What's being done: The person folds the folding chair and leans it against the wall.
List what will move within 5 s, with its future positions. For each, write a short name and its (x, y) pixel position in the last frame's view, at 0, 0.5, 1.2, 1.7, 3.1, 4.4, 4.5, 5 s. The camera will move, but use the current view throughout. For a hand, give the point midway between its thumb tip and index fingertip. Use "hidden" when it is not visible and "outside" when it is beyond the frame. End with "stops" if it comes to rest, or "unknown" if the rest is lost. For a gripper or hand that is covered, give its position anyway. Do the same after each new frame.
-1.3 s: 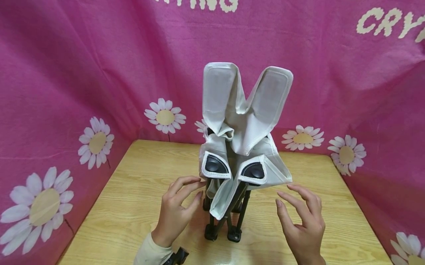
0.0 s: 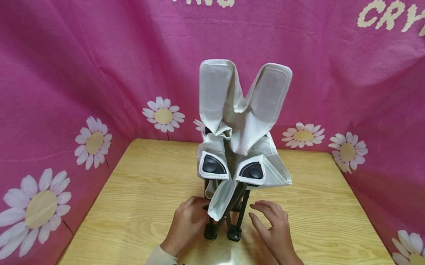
left hand: (212, 206) (212, 210) (211, 213) (210, 219) (212, 228) (211, 227) (211, 227) (212, 223)
right hand: (252, 208) (248, 212) (243, 217) (242, 222) (239, 231) (238, 229) stops

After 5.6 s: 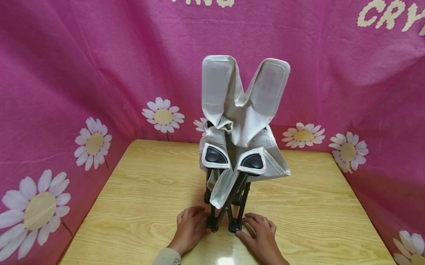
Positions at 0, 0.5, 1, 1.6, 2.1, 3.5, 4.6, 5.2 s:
white folding chair with black legs: (235, 148) (235, 145) (235, 142) (236, 139) (235, 137) (235, 133) stops
left hand: (212, 218) (213, 216) (213, 213) (214, 210) (215, 208) (216, 202) stops
right hand: (239, 223) (240, 220) (240, 217) (241, 214) (241, 212) (241, 206) stops

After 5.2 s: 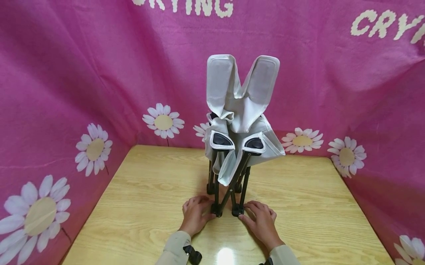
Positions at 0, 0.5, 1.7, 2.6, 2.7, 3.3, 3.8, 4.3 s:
white folding chair with black legs: (236, 135) (236, 131) (236, 126) (236, 124) (236, 123) (235, 122) stops
left hand: (218, 205) (219, 201) (219, 194) (219, 190) (219, 190) (219, 189) stops
right hand: (242, 207) (243, 204) (243, 197) (242, 193) (242, 193) (242, 190) (242, 188) (241, 187)

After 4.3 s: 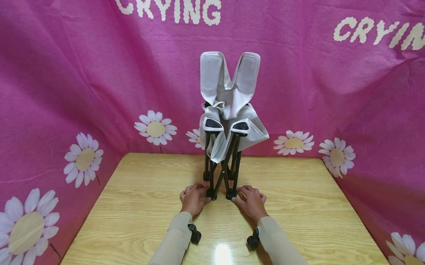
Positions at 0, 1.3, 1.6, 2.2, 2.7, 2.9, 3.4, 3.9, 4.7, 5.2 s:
left hand: (213, 190) (213, 187) (213, 186) (213, 185) (213, 184) (213, 183) (212, 182) (213, 182) stops
right hand: (236, 191) (235, 189) (235, 188) (235, 186) (235, 185) (235, 185) (235, 184) stops

